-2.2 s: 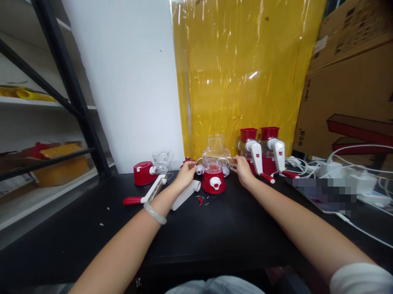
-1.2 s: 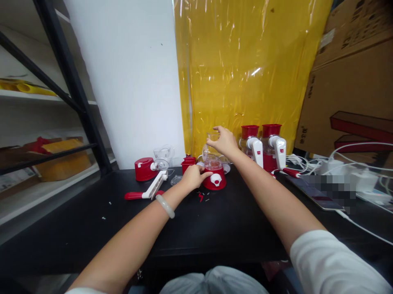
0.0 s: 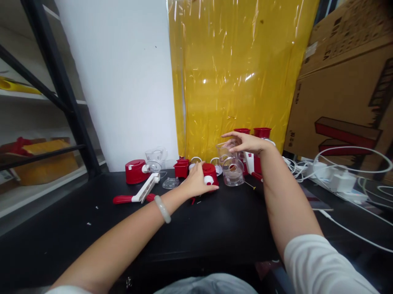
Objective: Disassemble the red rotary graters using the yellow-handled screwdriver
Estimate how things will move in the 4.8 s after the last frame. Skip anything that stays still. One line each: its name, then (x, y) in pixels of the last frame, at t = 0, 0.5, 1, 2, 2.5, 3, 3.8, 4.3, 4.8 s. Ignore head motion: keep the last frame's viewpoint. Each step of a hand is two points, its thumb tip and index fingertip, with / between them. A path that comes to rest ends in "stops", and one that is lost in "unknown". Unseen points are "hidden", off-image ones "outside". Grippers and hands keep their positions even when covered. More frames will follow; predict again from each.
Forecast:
red grater base with white knob: (207, 177) (205, 171) (124, 161) (124, 179) (128, 180) (123, 187) (127, 185) (124, 187) (123, 187)
left hand: (218, 188)/(207, 163) (214, 179)/(204, 154) (125, 164)/(122, 142) (120, 189)/(128, 165) (120, 193)/(135, 166) (144, 171)/(139, 153) (138, 180)/(123, 172) (137, 182)/(126, 178) (136, 185)/(124, 174)
right hand: (230, 152)/(222, 138) (238, 160)/(226, 147) (238, 161)/(228, 151) (236, 160)/(227, 148) stops

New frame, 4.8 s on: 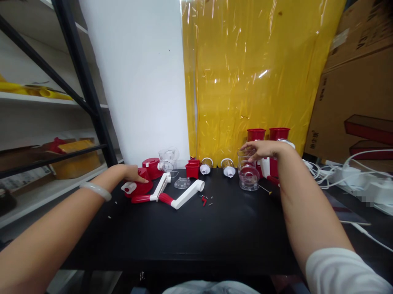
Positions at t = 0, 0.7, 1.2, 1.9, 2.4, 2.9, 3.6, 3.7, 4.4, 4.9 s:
clear plastic grater housing: (248, 170) (247, 170) (248, 170) (247, 168) (238, 161) (232, 162) (231, 162) (231, 162) (227, 162) (227, 162)
grater drum with white end: (228, 168) (228, 168) (228, 168) (228, 168) (222, 167) (219, 167) stops
white crank with red grip: (187, 194) (187, 194) (187, 194) (187, 194) (187, 194) (187, 194) (187, 194) (187, 194) (190, 187) (179, 175)
yellow and black screwdriver: (270, 193) (270, 193) (270, 193) (270, 193) (270, 193) (270, 193) (270, 193) (270, 193) (270, 193) (243, 161)
left hand: (150, 182)/(139, 171) (175, 158)/(164, 150) (174, 159)/(164, 157) (193, 150)/(182, 137) (229, 180)/(224, 161) (225, 177)/(221, 161) (215, 171)/(212, 160) (207, 176)/(201, 170) (192, 189)/(190, 186) (185, 167)/(181, 170)
right hand: (247, 164)/(239, 150) (247, 164)/(240, 151) (247, 163)/(240, 151) (247, 162)/(239, 149) (241, 156)/(232, 145) (233, 154)/(229, 150) (232, 154)/(230, 150) (232, 153)/(231, 149) (277, 202)/(281, 200) (256, 166)/(261, 163)

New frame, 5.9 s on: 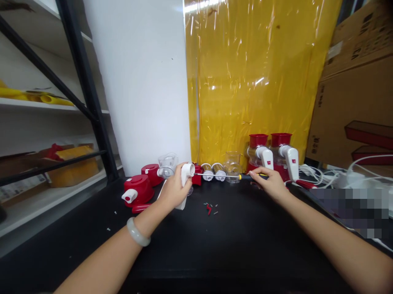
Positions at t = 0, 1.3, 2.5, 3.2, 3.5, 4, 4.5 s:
white crank with red grip: (185, 187) (188, 196) (189, 202) stops
left hand: (189, 178)/(186, 164) (193, 186)/(190, 173) (195, 188)/(193, 181) stops
right hand: (249, 172)/(250, 177) (257, 164)/(249, 171) (247, 174)/(252, 180) (250, 169)/(248, 175) (250, 170)/(252, 180) stops

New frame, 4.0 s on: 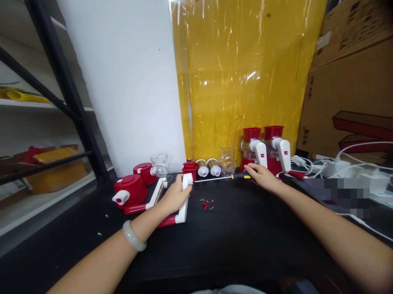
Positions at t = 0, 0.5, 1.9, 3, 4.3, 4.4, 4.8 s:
white crank with red grip: (184, 200) (184, 200) (186, 194) stops
left hand: (190, 185)/(188, 179) (190, 186)/(188, 179) (189, 182)/(187, 175) (197, 182)/(193, 174) stops
right hand: (243, 167)/(249, 176) (243, 167)/(249, 175) (242, 161)/(242, 165) (244, 161)/(248, 167) stops

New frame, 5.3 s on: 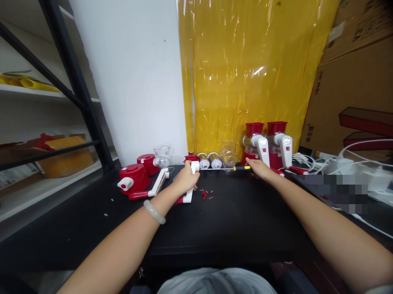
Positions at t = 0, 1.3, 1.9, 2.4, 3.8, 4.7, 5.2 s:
yellow and black screwdriver: (235, 168) (236, 165) (236, 164) (234, 163) stops
right hand: (244, 157)/(246, 169) (245, 156)/(249, 162) (246, 154)/(249, 160) (245, 155)/(245, 158) (243, 156)/(248, 163) (246, 153)/(250, 162) (246, 154)/(248, 154)

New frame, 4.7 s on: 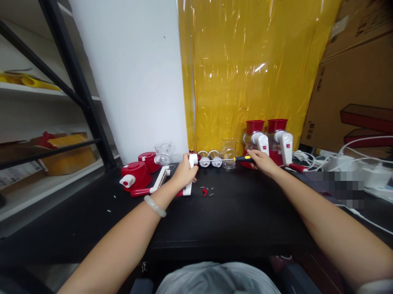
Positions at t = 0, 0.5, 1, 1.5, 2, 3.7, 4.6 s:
right hand: (245, 151)/(250, 160) (246, 152)/(248, 152) (245, 151)/(249, 162) (245, 151)/(248, 158) (246, 152)/(246, 155) unknown

